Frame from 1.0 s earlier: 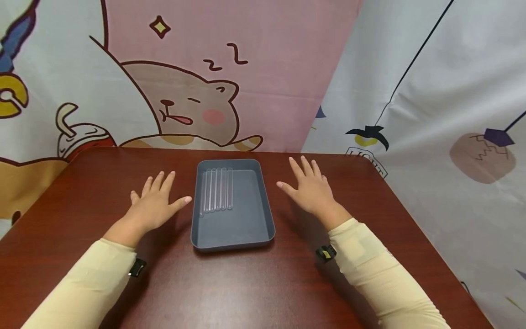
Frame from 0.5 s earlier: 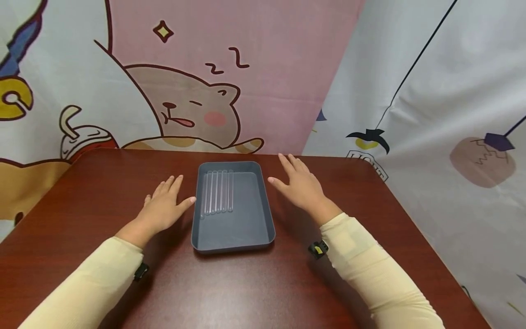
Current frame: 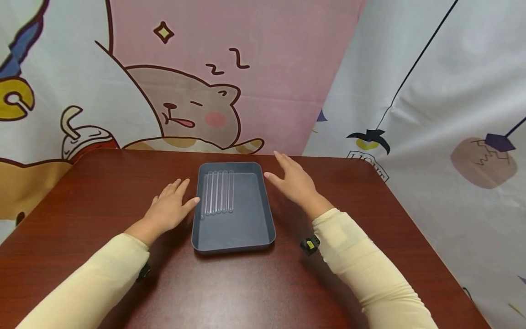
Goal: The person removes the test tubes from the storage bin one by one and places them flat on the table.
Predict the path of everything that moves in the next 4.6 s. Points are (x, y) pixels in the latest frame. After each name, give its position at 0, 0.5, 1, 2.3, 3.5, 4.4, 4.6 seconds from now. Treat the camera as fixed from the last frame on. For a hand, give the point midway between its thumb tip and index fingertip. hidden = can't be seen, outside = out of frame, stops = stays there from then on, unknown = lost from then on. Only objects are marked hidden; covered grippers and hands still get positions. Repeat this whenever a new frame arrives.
right hand: (276, 163) (270, 158) (261, 154) (248, 164) (243, 172) (237, 180) (236, 181)

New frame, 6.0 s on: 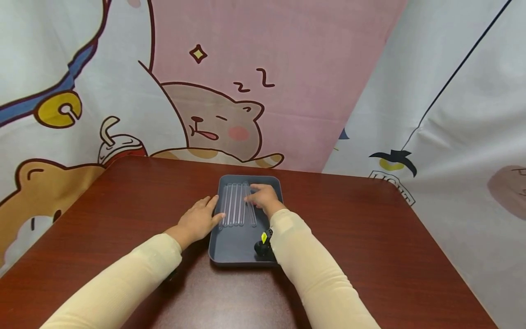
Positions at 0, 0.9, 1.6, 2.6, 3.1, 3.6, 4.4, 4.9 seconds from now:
clear test tube: (251, 205) (254, 199) (266, 192) (288, 195) (294, 201) (296, 206) (297, 212) (296, 215)
right hand: (253, 192) (257, 186) (269, 179) (292, 182) (299, 188) (300, 193) (302, 200) (301, 202)

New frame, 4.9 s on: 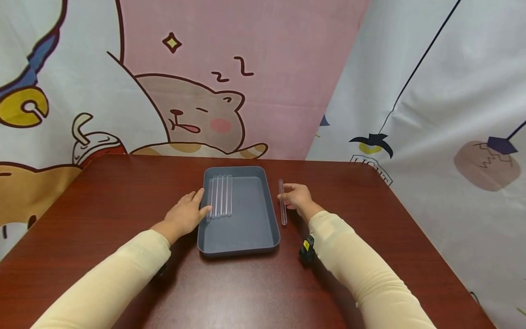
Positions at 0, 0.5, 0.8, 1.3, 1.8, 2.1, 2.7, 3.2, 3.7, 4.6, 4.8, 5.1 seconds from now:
right hand: (286, 191) (285, 193) (284, 194) (284, 195) (284, 195) (287, 192) (291, 184) (288, 179) (278, 174) (258, 167) (254, 168) (249, 168)

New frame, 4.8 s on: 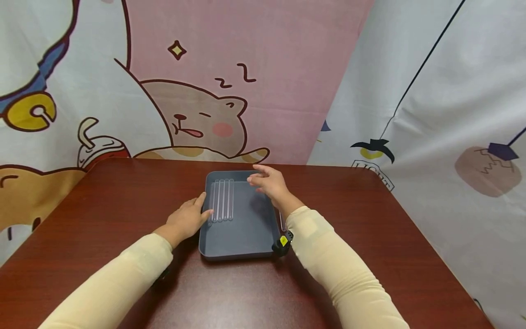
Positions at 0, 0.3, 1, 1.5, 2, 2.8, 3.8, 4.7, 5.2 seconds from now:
right hand: (256, 172) (251, 171) (246, 174) (242, 178) (240, 182) (237, 188) (235, 189) (237, 188) (239, 186)

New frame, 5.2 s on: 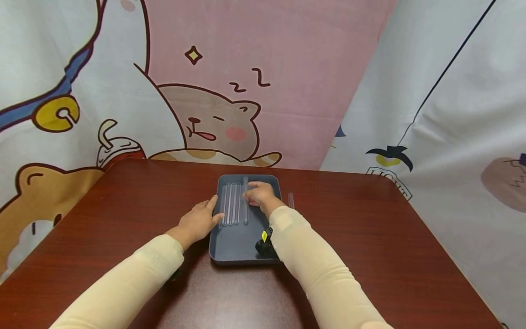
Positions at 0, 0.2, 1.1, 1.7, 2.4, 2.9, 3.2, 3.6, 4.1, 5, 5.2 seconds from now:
clear test tube: (246, 200) (247, 198) (257, 191) (269, 187) (284, 190) (293, 193) (295, 195) (297, 199) (300, 204) (302, 211) (302, 212)
right hand: (251, 190) (251, 187) (261, 179) (274, 175) (290, 176) (298, 181) (301, 183) (303, 186) (306, 191) (306, 200) (307, 201)

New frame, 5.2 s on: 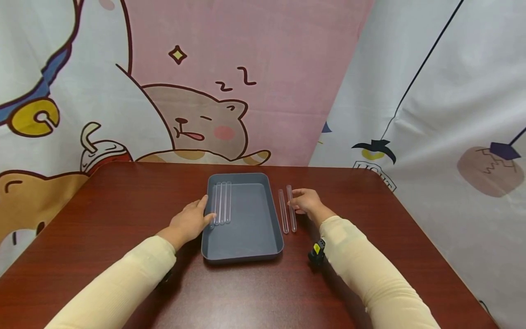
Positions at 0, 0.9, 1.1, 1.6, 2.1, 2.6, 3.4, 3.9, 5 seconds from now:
right hand: (296, 197) (295, 200) (295, 201) (296, 200) (298, 197) (296, 187) (284, 175) (272, 171) (248, 178)

